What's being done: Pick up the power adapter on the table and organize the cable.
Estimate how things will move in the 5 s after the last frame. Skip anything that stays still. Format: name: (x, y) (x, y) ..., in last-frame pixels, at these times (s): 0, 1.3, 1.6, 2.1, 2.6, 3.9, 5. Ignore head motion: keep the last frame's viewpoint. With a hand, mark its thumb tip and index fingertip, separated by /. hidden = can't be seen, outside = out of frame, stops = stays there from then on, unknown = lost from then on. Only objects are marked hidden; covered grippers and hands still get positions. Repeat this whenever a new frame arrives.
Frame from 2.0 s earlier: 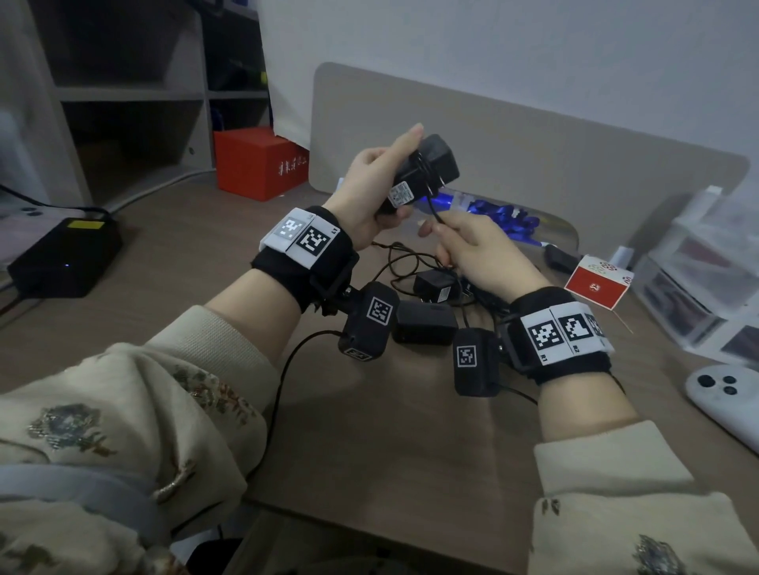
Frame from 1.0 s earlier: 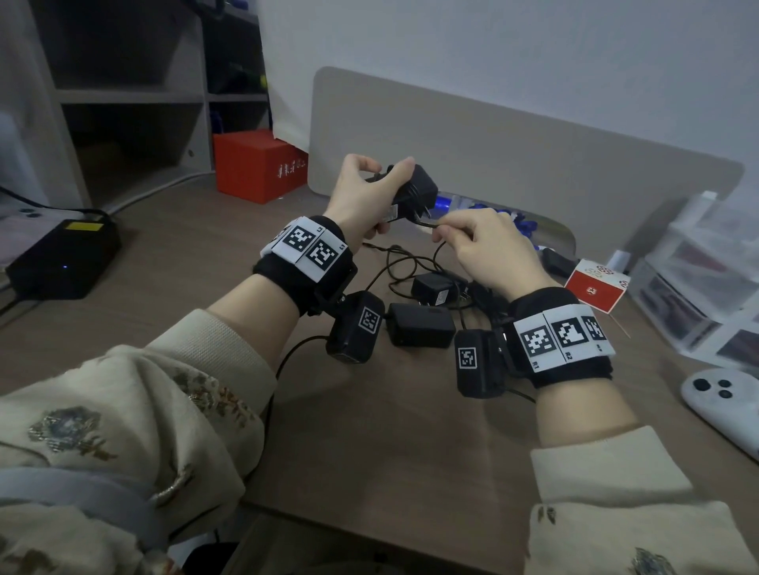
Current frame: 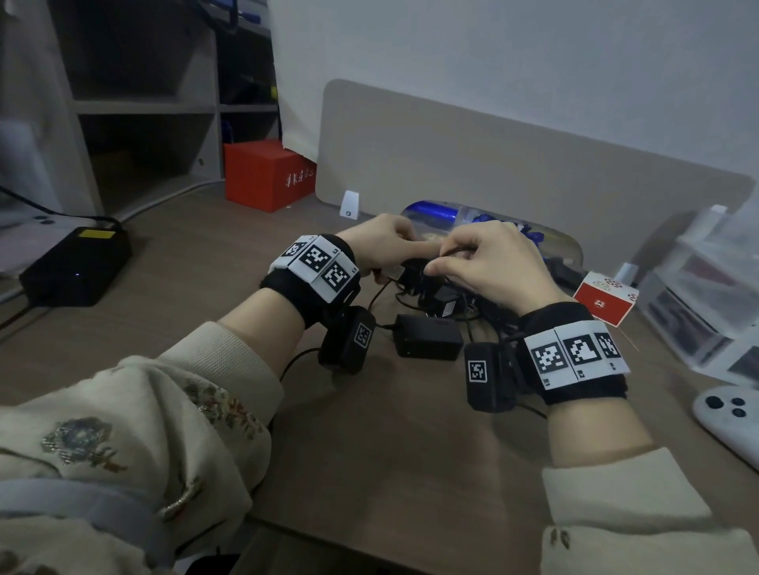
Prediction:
black power adapter with QR label and cable: (417, 273) (413, 200) (407, 205) (438, 221) (428, 219) (425, 212) (432, 224)
left hand: (443, 242)/(415, 254) (406, 185)/(423, 209) (399, 197)/(422, 221) (443, 168)/(468, 222) (438, 170)/(439, 207) (430, 175)/(446, 202) (437, 205)/(439, 197)
right hand: (423, 265)/(438, 264) (422, 229)/(426, 201) (420, 236)/(426, 204) (462, 211)/(454, 223) (456, 208)/(453, 223) (465, 200)/(459, 206) (487, 199)/(486, 190)

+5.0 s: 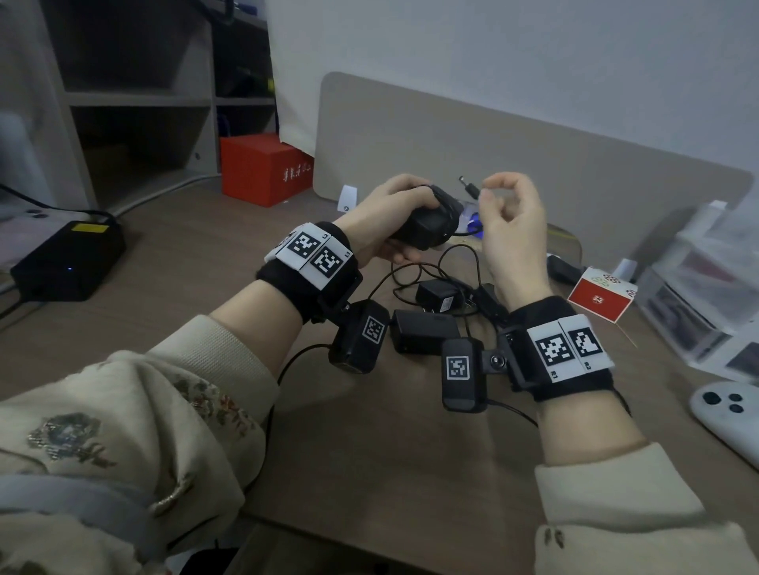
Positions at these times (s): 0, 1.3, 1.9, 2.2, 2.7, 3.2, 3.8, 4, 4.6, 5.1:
black power adapter with QR label and cable: (429, 218) (433, 233) (437, 230) (441, 234) (437, 237) (437, 235) (435, 231) (440, 229) (442, 229) (441, 223)
left hand: (434, 199)/(437, 191) (437, 214)/(445, 200) (434, 212)/(443, 194) (437, 215)/(447, 196) (435, 217)/(451, 206) (438, 215)/(455, 204) (431, 211)/(444, 199) (436, 208)/(448, 197) (433, 209)/(449, 200) (431, 203)/(446, 194)
right hand: (485, 193)/(485, 184) (454, 217)/(445, 225) (488, 205)/(486, 191) (478, 209)/(465, 211) (468, 216)/(458, 220) (455, 207)/(472, 208) (447, 218)/(442, 203) (454, 213)/(451, 205) (457, 211)/(450, 209) (458, 200)/(452, 195)

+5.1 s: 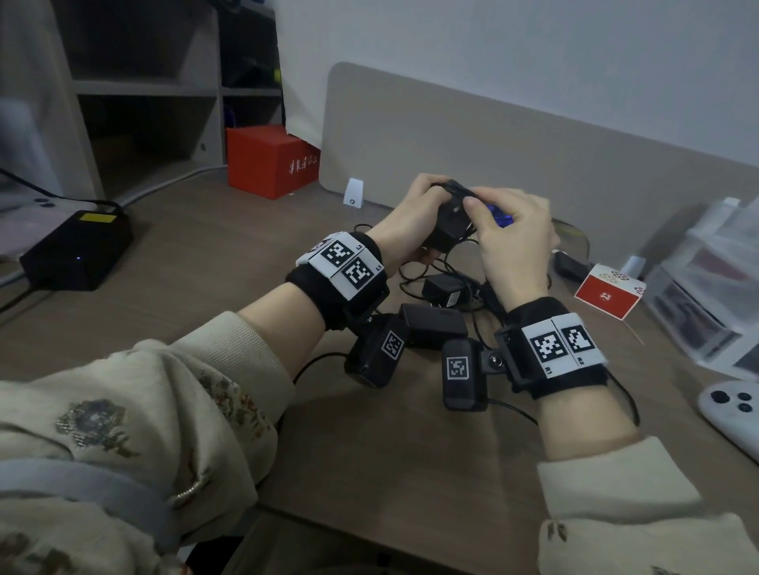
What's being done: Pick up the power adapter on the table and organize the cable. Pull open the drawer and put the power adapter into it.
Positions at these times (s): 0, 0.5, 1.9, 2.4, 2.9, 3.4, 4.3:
black power adapter with QR label and cable: (451, 217) (447, 219) (433, 230) (434, 205) (416, 197) (196, 130) outside
left hand: (440, 196)/(456, 188) (451, 180)/(459, 203) (437, 203)/(433, 179) (415, 176)/(431, 180) (389, 154)/(422, 177) (143, 81)/(208, 115) unknown
right hand: (469, 193)/(462, 188) (466, 198)/(459, 197) (435, 203)/(427, 207) (490, 180)/(462, 196) (432, 156)/(426, 162) (192, 78)/(202, 84) unknown

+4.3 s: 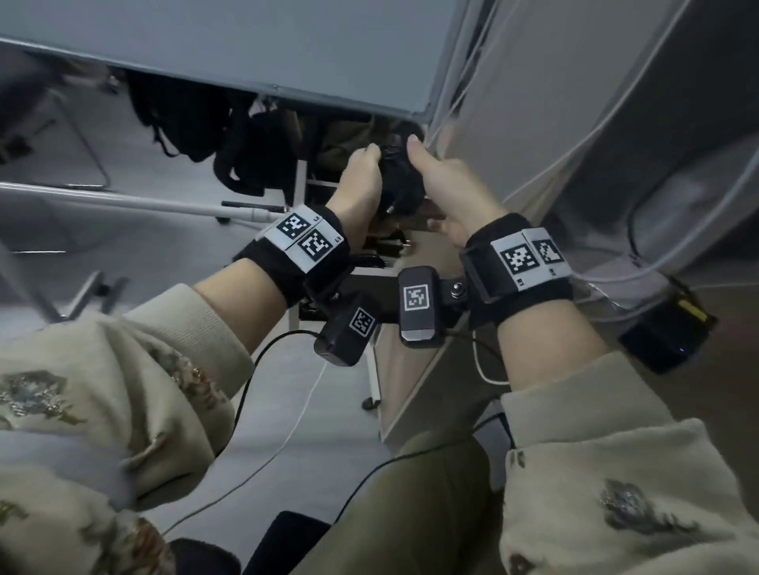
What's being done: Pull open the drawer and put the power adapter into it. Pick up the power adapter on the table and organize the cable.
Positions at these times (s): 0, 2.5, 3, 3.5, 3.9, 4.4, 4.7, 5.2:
left hand: (371, 149)/(400, 163) (470, 188)/(481, 195) outside outside outside unknown

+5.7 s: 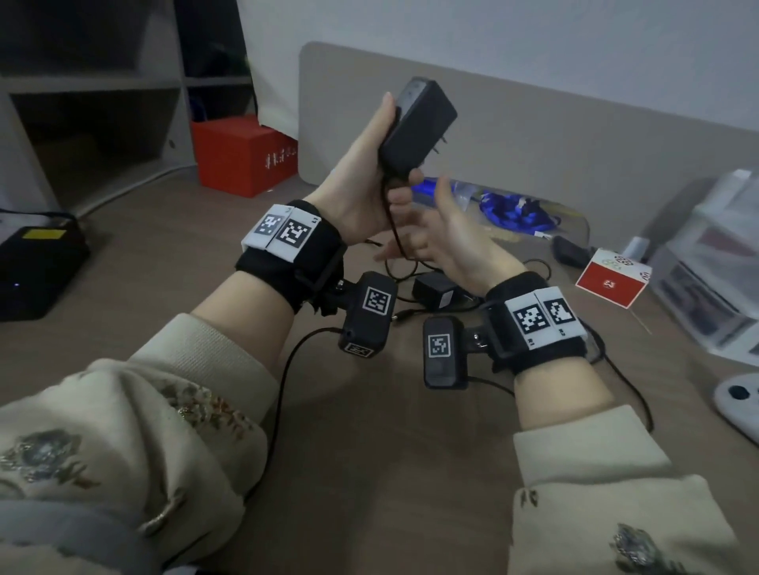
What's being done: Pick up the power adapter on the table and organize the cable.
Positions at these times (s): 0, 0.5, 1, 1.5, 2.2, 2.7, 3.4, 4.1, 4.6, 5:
black rectangular power adapter with cable: (417, 126) (375, 144) (388, 154) (419, 148) (410, 194) (433, 236) (457, 232) (461, 220) (448, 165) (407, 173)
left hand: (392, 98)/(425, 160) (390, 126)/(357, 166) (394, 126)/(377, 168) (411, 118)/(424, 168) (423, 205)/(400, 185) (430, 258)/(427, 229) (434, 258)/(445, 223) (443, 246)/(447, 210) (438, 191)/(431, 159) (423, 189)/(388, 168)
right hand: (438, 173)/(382, 204) (436, 210)/(438, 228) (495, 196)/(489, 203) (389, 215)/(405, 184) (464, 198)/(462, 206) (449, 200)/(448, 203) (477, 179)/(470, 203) (496, 160)/(478, 187) (455, 200)/(440, 211) (419, 211)/(408, 225)

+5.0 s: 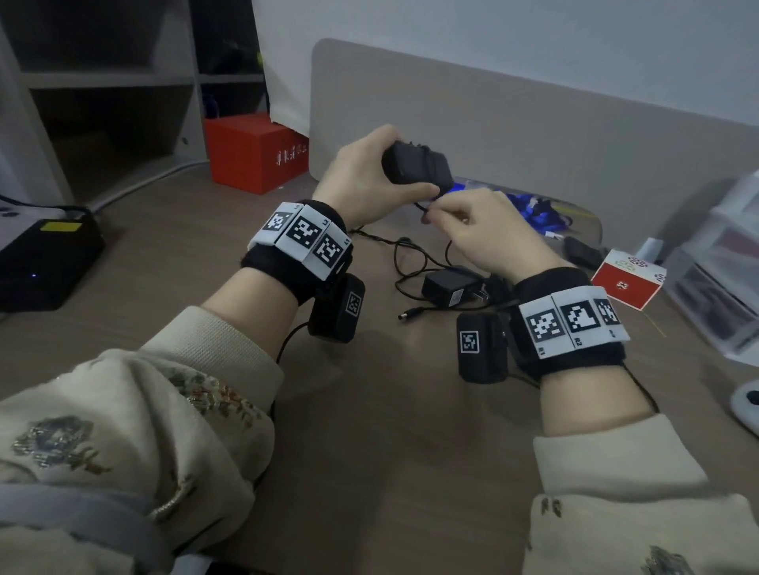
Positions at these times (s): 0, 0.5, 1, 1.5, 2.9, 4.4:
black rectangular power adapter with cable: (419, 170) (432, 223) (444, 229) (466, 220) (426, 165) (494, 184)
left hand: (435, 186)/(400, 165) (441, 206)/(425, 206) (441, 215)/(442, 213) (456, 202)/(465, 201) (428, 152)/(400, 127) (476, 170)/(486, 158)
right hand: (431, 208)/(419, 222) (440, 195)/(468, 210) (473, 179)/(477, 198) (515, 164)/(508, 179) (450, 191)/(441, 199) (524, 137)/(494, 170)

